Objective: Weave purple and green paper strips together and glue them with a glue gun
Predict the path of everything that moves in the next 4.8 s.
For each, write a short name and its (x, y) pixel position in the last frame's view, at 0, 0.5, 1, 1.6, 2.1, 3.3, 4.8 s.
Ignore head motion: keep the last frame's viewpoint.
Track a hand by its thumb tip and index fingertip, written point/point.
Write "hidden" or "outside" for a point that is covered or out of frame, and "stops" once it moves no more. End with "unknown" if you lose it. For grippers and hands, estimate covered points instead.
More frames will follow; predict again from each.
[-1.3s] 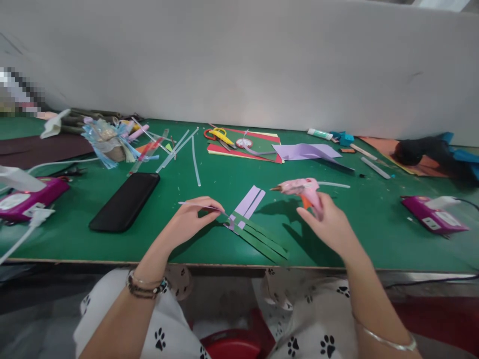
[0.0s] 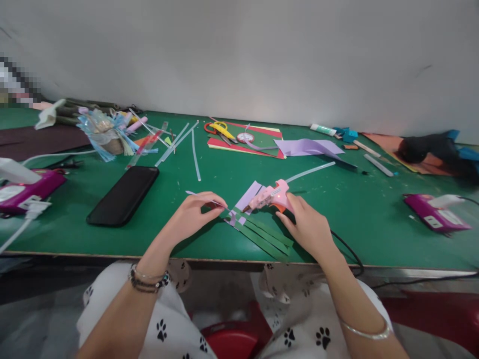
pink hot glue gun: (275, 195) (276, 194) (284, 189) (335, 187) (338, 196) stops
woven purple and green paper strips: (245, 217) (245, 217) (245, 218) (247, 218) (246, 218) (244, 217) (255, 214)
left hand: (223, 207)/(225, 211) (226, 205)/(227, 210) (229, 204)/(230, 206) (229, 217)/(235, 218) (229, 222)/(236, 220) (229, 223)/(234, 223) (241, 213)/(238, 208)
right hand: (278, 212)/(283, 201) (278, 211)/(283, 199) (285, 207)/(292, 194) (326, 200)/(336, 200) (283, 208)/(273, 202) (253, 210)/(246, 209) (287, 196)/(290, 209)

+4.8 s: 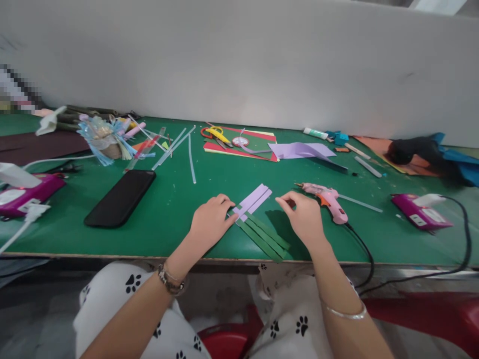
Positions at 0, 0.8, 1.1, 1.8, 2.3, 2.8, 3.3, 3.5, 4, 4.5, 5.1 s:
pink hot glue gun: (327, 197) (327, 197) (327, 197) (327, 197) (327, 197) (327, 197) (327, 197) (328, 195) (330, 194) (332, 186) (325, 187)
woven purple and green paper strips: (249, 214) (250, 214) (247, 214) (254, 159) (243, 218) (242, 218) (243, 218) (243, 217) (242, 218) (242, 211) (243, 211)
left hand: (235, 214)/(233, 209) (234, 211)/(233, 217) (234, 206)/(231, 213) (234, 161)/(233, 165) (219, 221)/(223, 221) (226, 206)/(231, 204) (224, 212)/(230, 208) (221, 214)/(228, 210) (224, 223)/(228, 214) (225, 220)/(225, 211) (224, 219)/(219, 221)
right hand: (279, 197)/(282, 209) (281, 201)/(284, 211) (280, 200)/(283, 209) (288, 196)/(291, 206) (303, 194)/(304, 202) (346, 198)/(346, 208) (353, 209)/(346, 217) (332, 205)/(335, 214) (335, 207)/(335, 210) (333, 203)/(332, 197) (329, 203)/(329, 199)

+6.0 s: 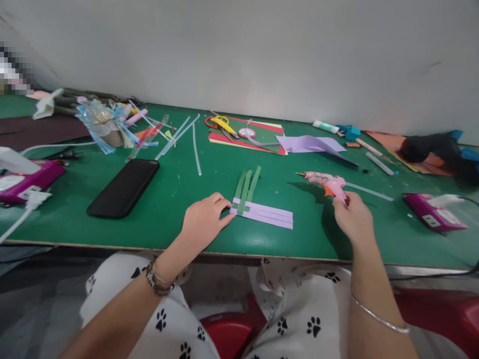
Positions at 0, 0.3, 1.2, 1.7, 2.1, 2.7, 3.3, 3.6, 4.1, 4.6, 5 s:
pink hot glue gun: (332, 184) (331, 184) (329, 184) (331, 184) (328, 182) (326, 183) (325, 182) (322, 180) (284, 185) (278, 187) (278, 188)
left hand: (231, 212)/(227, 211) (231, 212)/(228, 211) (233, 215)/(229, 215) (229, 211)/(229, 210) (243, 187)/(243, 182) (245, 187)/(246, 177) (245, 183)/(245, 185) (237, 194)/(233, 195) (220, 209)/(216, 217) stops
right hand: (335, 202)/(335, 196) (335, 201)/(334, 195) (334, 201)/(333, 195) (334, 201)/(332, 195) (333, 200)/(329, 194) (332, 201)/(327, 195) (330, 200)/(325, 195) (324, 200)/(321, 192) (283, 203)/(291, 193) (282, 205)/(286, 196) (282, 206)/(286, 196)

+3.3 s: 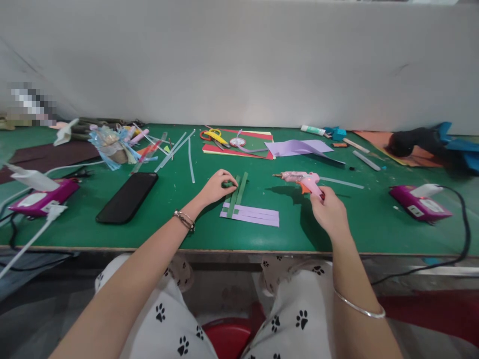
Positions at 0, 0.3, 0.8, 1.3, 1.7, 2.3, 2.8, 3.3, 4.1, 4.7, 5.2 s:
pink hot glue gun: (308, 181) (303, 179) (268, 186) (264, 189) (264, 190) (264, 189) (270, 182) (308, 175) (326, 189) stops
left hand: (235, 187)/(235, 189) (224, 196)/(221, 197) (206, 209)/(204, 217) (206, 211)/(207, 218) (206, 209)/(204, 218) (206, 206)/(206, 215) (212, 199)/(214, 202) (224, 213)/(231, 210) (223, 245)/(231, 216) (225, 247)/(230, 218) (228, 224)/(226, 205)
right hand: (313, 197)/(311, 193) (306, 197)/(305, 190) (268, 203)/(276, 193) (268, 204)/(273, 196) (268, 205)/(272, 196) (269, 204)/(273, 195) (270, 199)/(278, 191) (302, 189)/(311, 188) (268, 197)/(260, 196) (254, 200)/(243, 196) (245, 214)/(236, 204)

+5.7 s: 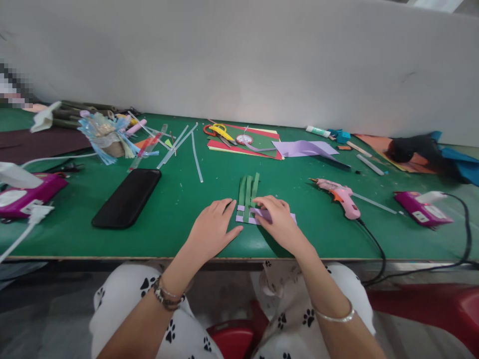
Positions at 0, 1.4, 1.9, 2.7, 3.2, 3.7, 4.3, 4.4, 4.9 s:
woven purple and green paper strips: (254, 209) (249, 206) (247, 206) (246, 206) (245, 206) (243, 213) stops
left hand: (238, 225)/(236, 205) (232, 210)/(233, 194) (224, 202)/(222, 182) (227, 207)/(226, 185) (227, 205)/(227, 182) (227, 203)/(226, 181) (228, 207)/(227, 187) stops
right hand: (259, 215)/(250, 207) (272, 207)/(264, 205) (259, 218)/(257, 218) (265, 210)/(260, 210) (261, 214)/(260, 217) (259, 219)/(256, 222) (259, 222)/(255, 223) (259, 222)/(255, 223) (260, 219)/(259, 222)

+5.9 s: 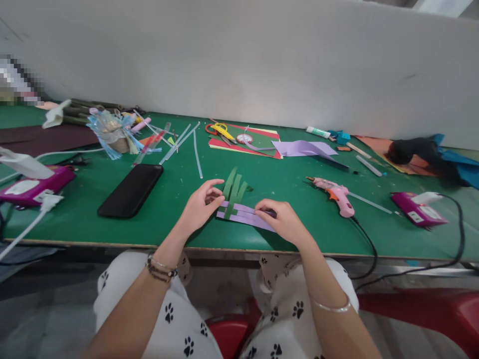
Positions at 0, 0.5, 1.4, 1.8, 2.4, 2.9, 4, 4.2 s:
left hand: (223, 199)/(224, 185) (220, 198)/(221, 184) (235, 220)/(237, 202) (231, 232)/(232, 209) (231, 231)/(233, 208) (233, 231)/(232, 210) (231, 231)/(231, 210) (229, 220)/(228, 203)

